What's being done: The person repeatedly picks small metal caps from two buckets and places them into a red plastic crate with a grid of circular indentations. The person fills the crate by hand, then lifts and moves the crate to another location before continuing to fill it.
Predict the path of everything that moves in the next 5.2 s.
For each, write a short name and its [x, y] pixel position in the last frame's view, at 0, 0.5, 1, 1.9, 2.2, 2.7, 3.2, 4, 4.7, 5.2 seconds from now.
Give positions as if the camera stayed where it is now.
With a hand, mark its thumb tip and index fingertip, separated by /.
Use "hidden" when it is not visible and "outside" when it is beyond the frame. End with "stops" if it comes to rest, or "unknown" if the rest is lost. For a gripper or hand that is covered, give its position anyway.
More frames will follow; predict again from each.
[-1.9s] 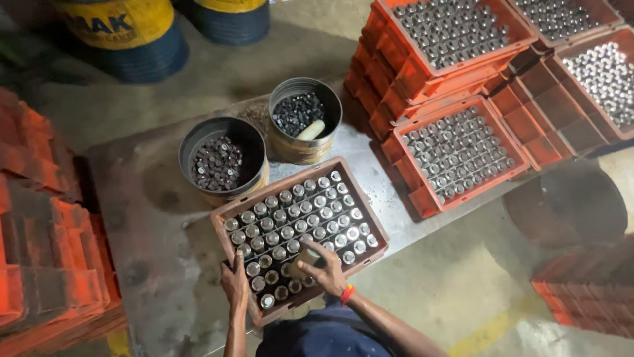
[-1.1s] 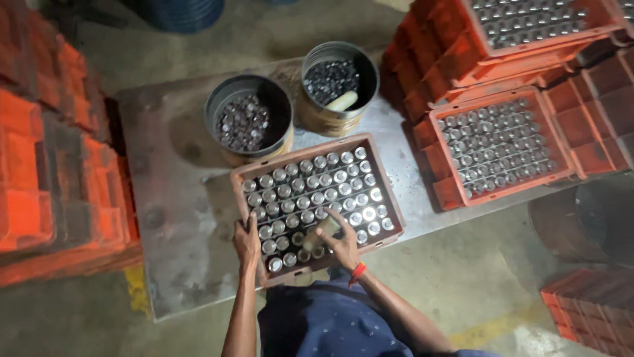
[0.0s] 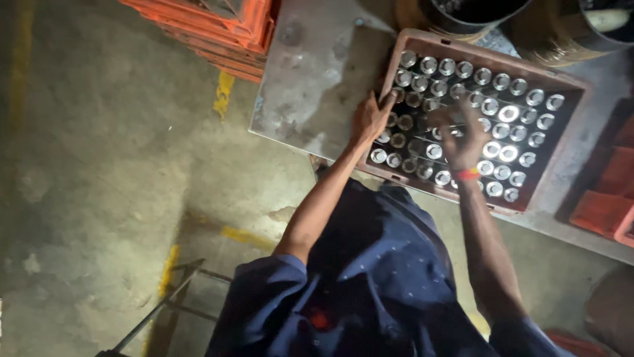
cream plastic cylindrical tapping tool: [449, 117] [445, 104] [424, 138] [424, 171] [399, 157] [412, 133] [436, 104] [442, 63] [413, 48] [444, 40]
left hand: [397, 88]/[378, 92] [402, 87]/[381, 85] [402, 86]/[384, 81] [406, 85]/[383, 81] [396, 84]/[385, 79] [392, 80]/[385, 77] [395, 82]/[390, 83] [395, 88]/[393, 75] [390, 96]/[399, 67] [390, 94]/[399, 68]
right hand: [442, 120]/[461, 95] [443, 105]/[459, 75] [416, 150]/[431, 133] [424, 177]/[435, 159] [399, 164]/[412, 146] [410, 143]/[426, 120] [426, 115]/[440, 93] [429, 65]/[459, 34] [417, 29]/outside [430, 34]/outside

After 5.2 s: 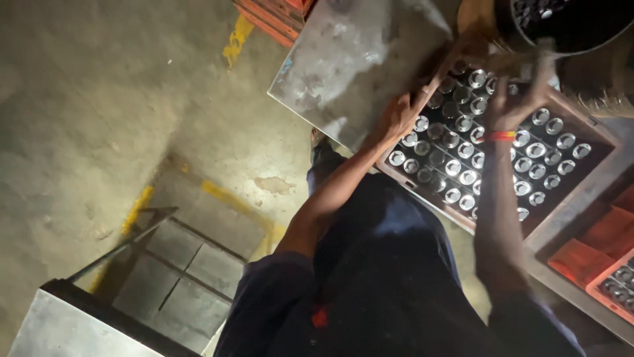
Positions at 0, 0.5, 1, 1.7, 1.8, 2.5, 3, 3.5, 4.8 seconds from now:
faded brownish-red crate of metal cylinders: [497, 141] [492, 143] [493, 150] [493, 145] [492, 145] [489, 141] [492, 149] [486, 152] [424, 205]
cream plastic cylindrical tapping tool: [507, 61] [458, 177] [525, 229] [516, 158] [520, 160] [533, 116] [589, 28] [529, 17] [529, 17]
left hand: [421, 97]/[440, 73] [421, 87]/[413, 88] [410, 87]/[397, 93] [403, 87]/[378, 80] [403, 88]/[379, 81] [397, 99]/[375, 90] [400, 115]/[384, 102] [399, 113]/[384, 100] [357, 179]/[352, 172]
right hand: [494, 50]/[527, 13] [443, 183]/[457, 164] [513, 232]/[549, 229] [508, 164]/[529, 150] [510, 162]/[534, 147] [512, 120]/[537, 103] [567, 38]/outside [559, 156]/[588, 151] [515, 221]/[508, 221]

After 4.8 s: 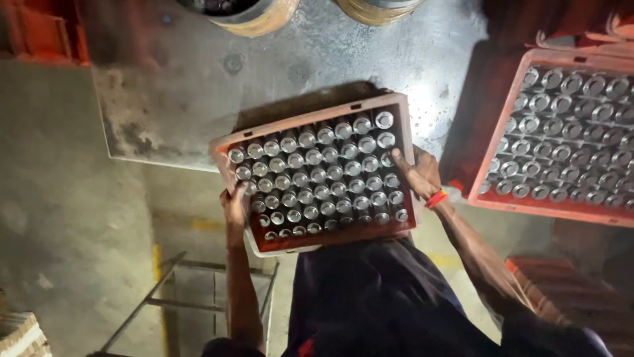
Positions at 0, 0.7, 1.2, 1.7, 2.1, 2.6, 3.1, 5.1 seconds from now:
faded brownish-red crate of metal cylinders: [315, 175] [573, 169] outside [457, 180] stops
left hand: [245, 180]/[243, 174] [416, 141]/[394, 131] [533, 116]/[489, 96] [471, 120]/[460, 104] [444, 116]/[453, 95] [446, 126]/[449, 107] [164, 134]/[155, 133] unknown
right hand: [394, 153]/[401, 151] outside outside outside outside [594, 175]/outside [269, 86]/[271, 77] [191, 70]/[187, 68]

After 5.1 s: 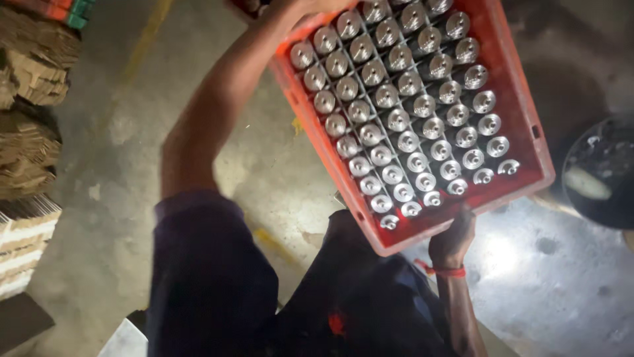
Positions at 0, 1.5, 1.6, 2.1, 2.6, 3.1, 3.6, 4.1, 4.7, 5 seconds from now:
bright red crate of metal cylinders: [406, 109] [535, 284] [540, 288] [534, 283] [537, 287] [530, 281] stops
right hand: [468, 205]/[454, 194] [579, 310]/[562, 312] [579, 305]/[562, 307] [593, 296]/[579, 306] outside outside outside outside outside outside

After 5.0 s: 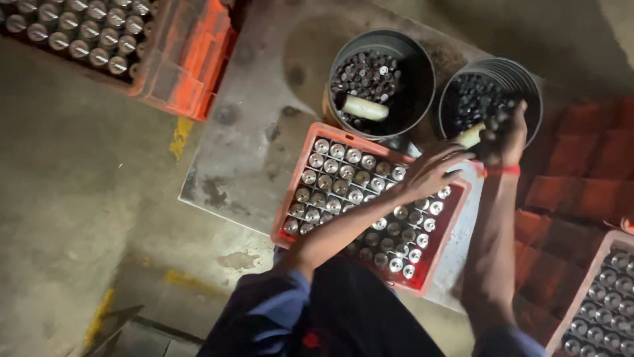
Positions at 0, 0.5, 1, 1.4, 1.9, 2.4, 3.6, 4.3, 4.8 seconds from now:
handful of small dark caps: [498, 131] [358, 221] [342, 228] [289, 232] [279, 230] [310, 233] [305, 241] [316, 241] [341, 243]
left hand: [462, 175]/[466, 157] [356, 201]/[371, 207] [339, 207]/[351, 209] [280, 220]/[291, 218] [272, 218]/[281, 210] [304, 225]/[311, 221] [304, 223]/[311, 220] [315, 224]/[326, 226] [338, 237]/[345, 223]
right hand: [525, 87]/[509, 99] [358, 213]/[359, 210] [348, 215]/[346, 209] [325, 228]/[325, 219] [292, 230]/[293, 220] [325, 232]/[326, 223] [325, 236]/[327, 230] [351, 245]/[351, 236] [351, 249]/[351, 236]

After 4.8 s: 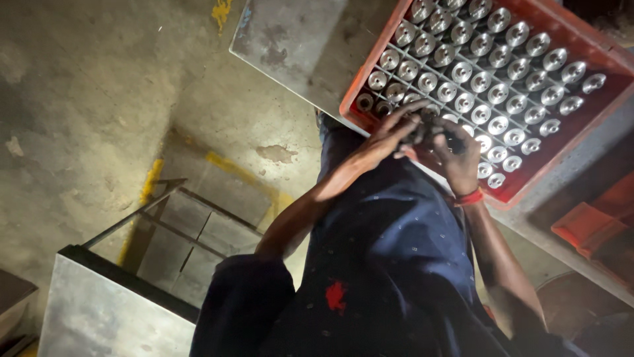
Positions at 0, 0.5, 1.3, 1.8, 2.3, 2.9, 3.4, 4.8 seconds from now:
handful of small dark caps: [417, 131] [402, 132] [397, 135] [435, 152] [417, 141] [424, 149] [445, 159] [416, 130]
left hand: [416, 121]/[427, 107] [406, 110]/[417, 120] [407, 115]/[408, 123] [439, 136]/[445, 134] [423, 121]/[423, 126] [433, 126]/[437, 137] [453, 142]/[457, 143] [428, 115]/[432, 121]
right hand: [428, 139]/[431, 124] [444, 153]/[450, 142] [428, 149]/[429, 137] [452, 152]/[455, 145] [443, 160]/[447, 147] [464, 174]/[470, 163] [466, 165]/[471, 155] [464, 161]/[469, 155]

